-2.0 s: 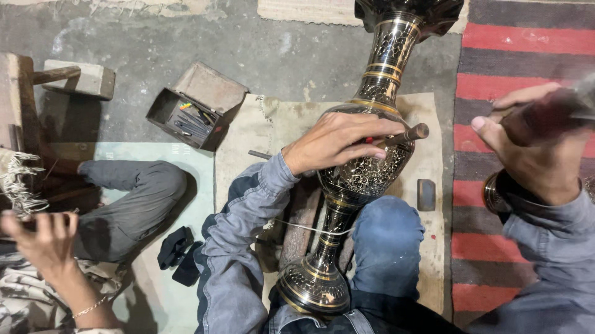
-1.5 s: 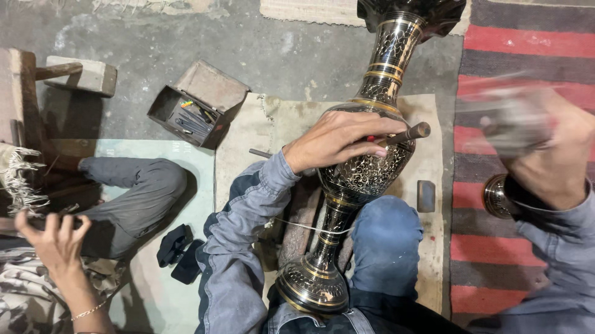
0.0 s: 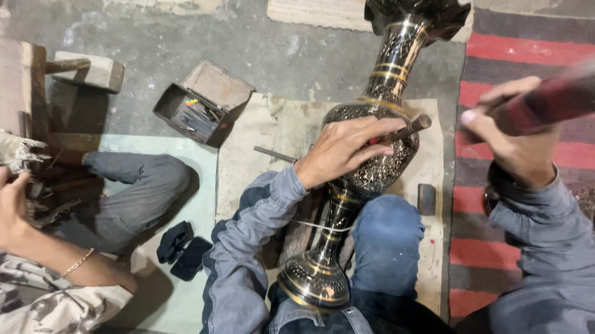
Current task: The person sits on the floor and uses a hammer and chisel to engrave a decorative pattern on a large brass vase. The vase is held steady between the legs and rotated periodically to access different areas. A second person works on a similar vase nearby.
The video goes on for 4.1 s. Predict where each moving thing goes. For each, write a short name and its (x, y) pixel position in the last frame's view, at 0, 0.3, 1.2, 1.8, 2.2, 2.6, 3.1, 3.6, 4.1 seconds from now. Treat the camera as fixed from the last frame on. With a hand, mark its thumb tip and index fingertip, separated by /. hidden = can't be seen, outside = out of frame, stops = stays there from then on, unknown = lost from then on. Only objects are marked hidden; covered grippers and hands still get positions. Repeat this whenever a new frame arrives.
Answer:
metal chisel with red band: (403, 132) (401, 133) (400, 135) (387, 138) (400, 137) (406, 132) (324, 101) (362, 139) (384, 139)
red and black taped hammer stick: (544, 104) (468, 105) (535, 89) (454, 113) (493, 110) (512, 102) (424, 196) (472, 159) (510, 93)
left hand: (390, 152)/(401, 121) (390, 152)/(402, 120) (386, 156)/(397, 124) (386, 155)/(399, 125) (383, 156)/(399, 126) (390, 153)/(402, 120) (343, 127)/(335, 98) (370, 156)/(370, 128) (380, 161)/(386, 133)
right hand: (468, 109)/(485, 102) (478, 117)/(492, 107) (476, 112)/(488, 108) (483, 116)/(486, 108) (484, 108)/(497, 109) (486, 116)/(501, 117) (418, 200)/(418, 176) (438, 169)/(450, 164) (478, 116)/(498, 101)

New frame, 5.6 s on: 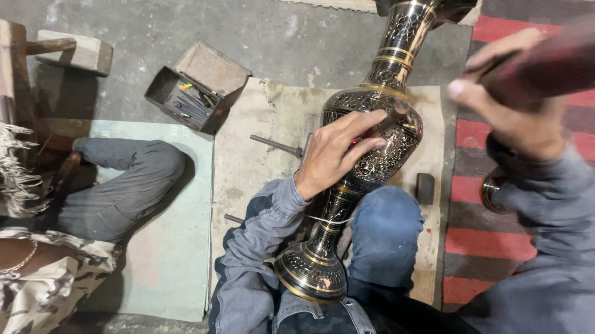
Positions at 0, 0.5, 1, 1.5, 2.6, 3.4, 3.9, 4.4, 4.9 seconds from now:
metal chisel with red band: (386, 122) (369, 128) (375, 132) (373, 120) (367, 127) (377, 124) (360, 88) (432, 104) (434, 112)
red and black taped hammer stick: (544, 67) (449, 85) (439, 87) (498, 74) (433, 79) (534, 65) (493, 106) (469, 130) (501, 123)
left hand: (380, 142)/(382, 111) (374, 145)/(373, 110) (375, 151)/(378, 120) (374, 142)/(369, 110) (378, 141)/(377, 111) (375, 142)/(374, 112) (366, 116)/(359, 81) (407, 128)/(435, 90) (403, 132)/(437, 97)
right hand: (458, 87)/(474, 80) (503, 80)/(503, 73) (471, 99)/(480, 70) (467, 92)/(481, 78) (454, 81)/(470, 75) (481, 93)/(489, 82) (391, 223)/(398, 219) (455, 142)/(472, 136) (459, 142)/(473, 143)

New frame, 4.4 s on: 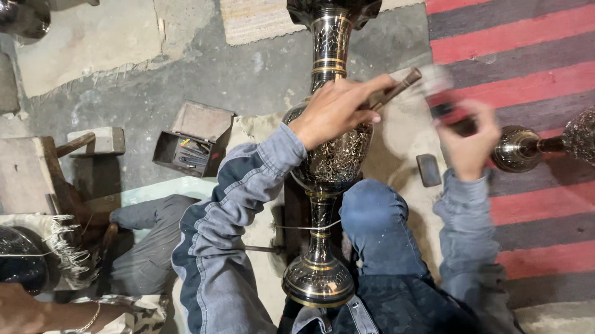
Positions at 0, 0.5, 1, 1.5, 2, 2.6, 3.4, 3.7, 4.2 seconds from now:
red and black taped hammer stick: (444, 102) (477, 85) (486, 70) (487, 74) (508, 69) (461, 85) (450, 80) (446, 84) (487, 66)
left hand: (379, 120)/(391, 79) (375, 126)/(392, 84) (378, 124)/(392, 88) (376, 125)/(390, 86) (375, 128)/(389, 89) (375, 127)/(388, 88) (372, 129)/(386, 90) stops
right hand: (436, 118)/(449, 108) (442, 116)/(456, 113) (443, 103)/(459, 97) (441, 107)/(455, 97) (444, 104)/(460, 98) (444, 94)/(461, 89) (436, 99)/(454, 98) (441, 97)/(459, 94) (441, 100)/(454, 94)

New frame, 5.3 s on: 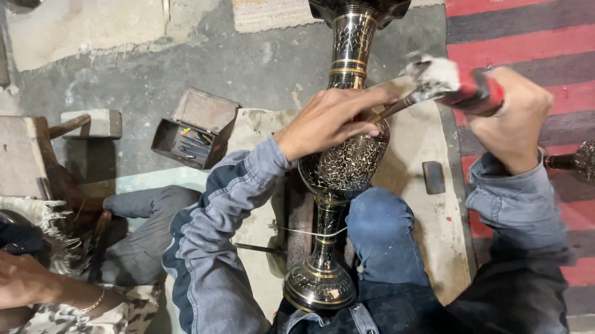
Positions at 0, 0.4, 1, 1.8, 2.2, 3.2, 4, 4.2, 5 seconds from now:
metal chisel with red band: (395, 108) (399, 105) (401, 104) (398, 103) (388, 106) (376, 104) (377, 99) (370, 105) (362, 105)
red and black taped hammer stick: (457, 87) (523, 84) (513, 61) (494, 78) (456, 79) (447, 74) (470, 61) (440, 68) (436, 67)
left hand: (380, 130)/(396, 91) (378, 131)/(394, 93) (378, 131)/(394, 93) (374, 130)/(390, 93) (373, 129)/(385, 93) (366, 128)/(376, 91) (362, 127)/(371, 88) (361, 127)/(371, 90) (356, 127)/(364, 92)
right hand: (457, 99)/(466, 87) (458, 97)/(480, 80) (456, 85)/(475, 81) (464, 91)/(479, 83) (461, 87)/(475, 76) (454, 84)/(469, 75) (465, 79)/(468, 64) (459, 70)/(474, 64) (451, 71)/(463, 55)

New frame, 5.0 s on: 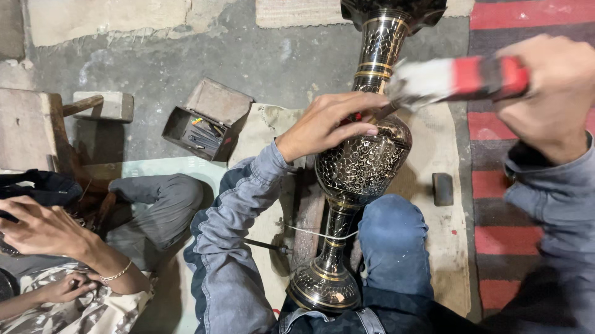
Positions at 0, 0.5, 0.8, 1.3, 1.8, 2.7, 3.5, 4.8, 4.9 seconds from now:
metal chisel with red band: (381, 111) (382, 101) (377, 108) (380, 100) (341, 91) (394, 106) (391, 103) (319, 87) (276, 96)
red and black taped hammer stick: (460, 80) (546, 61) (461, 70) (508, 65) (415, 190) (555, 56) (554, 59) (466, 128) (458, 160)
left hand: (373, 132)/(385, 98) (370, 132)/(379, 95) (369, 131)/(377, 95) (367, 129)/(374, 96) (346, 120)/(340, 89) (381, 131)/(390, 97) (378, 128)/(386, 95) (340, 100)/(334, 80) (301, 107)/(290, 94)
right hand: (475, 85)/(489, 71) (482, 79)/(495, 65) (481, 74)/(494, 61) (483, 87)/(502, 86) (410, 207)/(420, 203) (520, 78)/(528, 69) (496, 68)/(511, 52) (502, 139)/(511, 139) (437, 171)/(448, 150)

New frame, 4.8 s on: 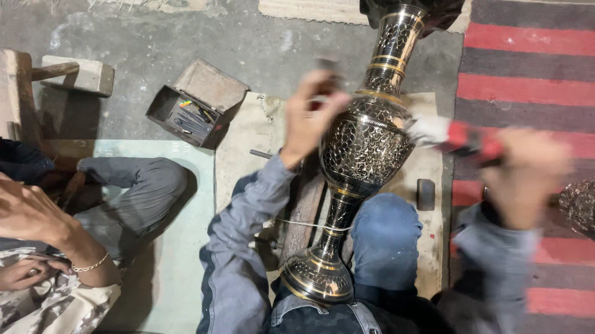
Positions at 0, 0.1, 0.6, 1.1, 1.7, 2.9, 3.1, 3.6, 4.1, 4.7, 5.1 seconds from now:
large black and gold engraved brass vase: (366, 144) (366, 144) (366, 144) (362, 160) (355, 192) stops
metal chisel with red band: (324, 82) (277, 86) (273, 219) (258, 244) (261, 220) (372, 164) (360, 172) (388, 159) (393, 161) (393, 160) (376, 160)
red and black taped hammer stick: (457, 137) (445, 168) hidden hidden (395, 183) (495, 128) (443, 135) (498, 133) (498, 141) (539, 121) (492, 125)
left hand: (343, 97)/(339, 76) (302, 100)/(291, 86) (272, 222)/(281, 215) (249, 245)/(266, 241) (264, 230)/(267, 225) (374, 177)/(374, 149) (375, 178)/(377, 148) (376, 181)/(375, 156) (381, 181)/(386, 152) (379, 178)/(384, 152) (379, 177)/(380, 146)
right hand: (489, 151)/(498, 151) (425, 176)/(436, 157) (445, 123)/(437, 127) (393, 97)/(375, 87) (408, 160)/(416, 153) (499, 141)/(499, 119) (495, 145)/(502, 120) (482, 156)/(468, 126) (464, 138)/(477, 134) (491, 145)/(512, 141) (489, 148)/(485, 133)

